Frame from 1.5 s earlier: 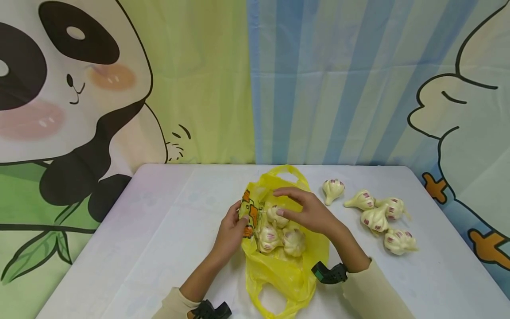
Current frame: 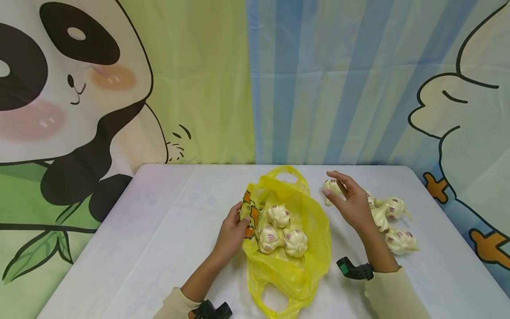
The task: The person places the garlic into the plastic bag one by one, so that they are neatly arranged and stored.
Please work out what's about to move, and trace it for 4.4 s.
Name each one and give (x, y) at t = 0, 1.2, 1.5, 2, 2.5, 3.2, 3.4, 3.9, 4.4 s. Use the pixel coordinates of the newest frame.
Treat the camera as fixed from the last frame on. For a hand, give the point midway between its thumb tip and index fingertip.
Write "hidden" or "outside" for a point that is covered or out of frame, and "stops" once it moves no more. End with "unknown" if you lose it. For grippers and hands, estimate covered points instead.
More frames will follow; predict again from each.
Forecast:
white garlic bulb with purple streaks: (331, 189) (331, 189) (331, 189) (329, 188) (325, 190) (327, 184) (328, 180) (324, 173) (310, 174)
right hand: (326, 183) (335, 177) (333, 180) (328, 187) (324, 189) (326, 182) (326, 179) (323, 171) (308, 173)

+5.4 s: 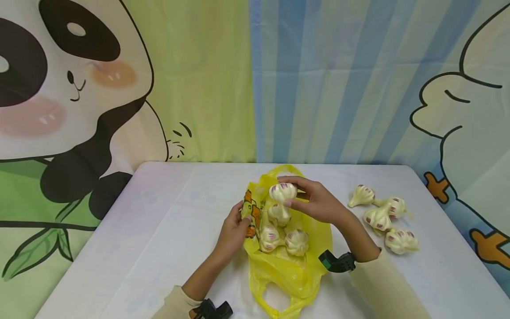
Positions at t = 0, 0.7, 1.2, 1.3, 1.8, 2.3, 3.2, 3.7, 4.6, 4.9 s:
white garlic bulb with purple streaks: (283, 192) (284, 197) (287, 200) (291, 204) (298, 213) stops
right hand: (281, 193) (280, 197) (281, 196) (281, 196) (281, 198) (290, 199) (326, 202) (358, 211) (405, 223) (401, 230)

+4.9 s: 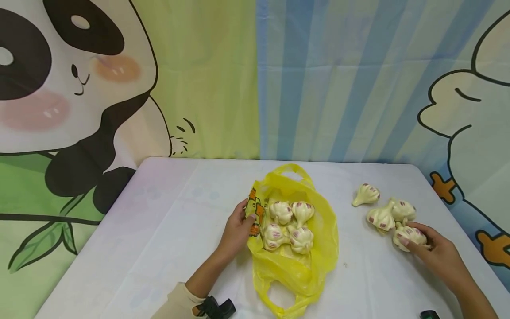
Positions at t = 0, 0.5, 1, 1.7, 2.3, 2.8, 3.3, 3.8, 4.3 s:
white garlic bulb with purple streaks: (410, 238) (409, 238) (409, 236) (412, 232) (408, 229) (403, 224) (395, 219) (386, 212) (364, 209)
right hand: (406, 230) (407, 232) (408, 230) (409, 226) (404, 225) (398, 219) (391, 215) (379, 209) (358, 205)

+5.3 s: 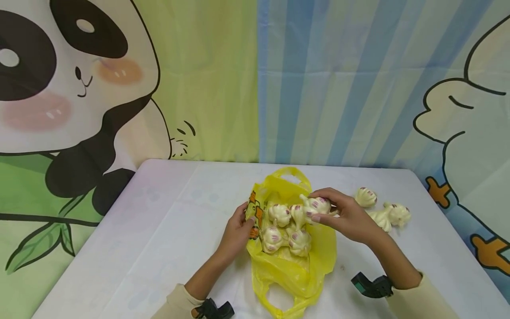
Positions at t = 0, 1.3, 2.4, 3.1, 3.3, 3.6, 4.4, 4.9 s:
white garlic bulb with purple streaks: (318, 208) (283, 197) stops
right hand: (310, 208) (274, 198) (281, 186) (313, 181) (326, 179) (343, 185) (413, 192) (409, 198)

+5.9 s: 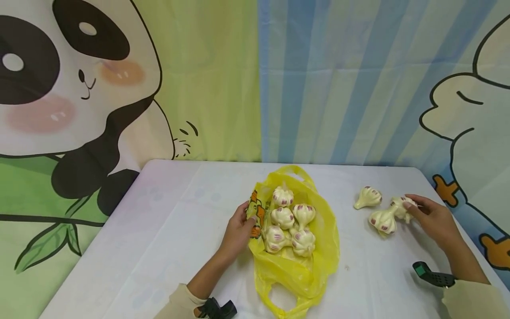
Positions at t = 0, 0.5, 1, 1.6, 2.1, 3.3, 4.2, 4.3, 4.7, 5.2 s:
white garlic bulb with purple streaks: (404, 208) (400, 199) (390, 195) (365, 198) (347, 199) (295, 197) (285, 218) stops
right hand: (405, 200) (403, 193) (394, 187) (366, 192) (346, 193) (293, 192) (288, 194) (290, 195) (298, 194) (320, 192)

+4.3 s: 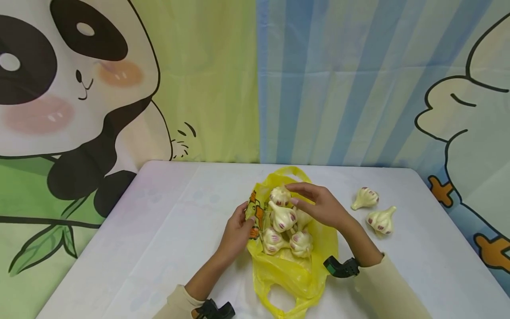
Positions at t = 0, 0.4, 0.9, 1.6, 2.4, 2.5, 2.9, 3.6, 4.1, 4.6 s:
white garlic bulb with purple streaks: (380, 222) (380, 222) (380, 222) (380, 222) (380, 222) (380, 222) (380, 222) (379, 221) (386, 215) (386, 208)
right hand: (289, 195) (296, 195) (318, 192) (351, 195) (395, 194) (397, 194) (389, 200) (381, 215) (388, 207) (390, 199)

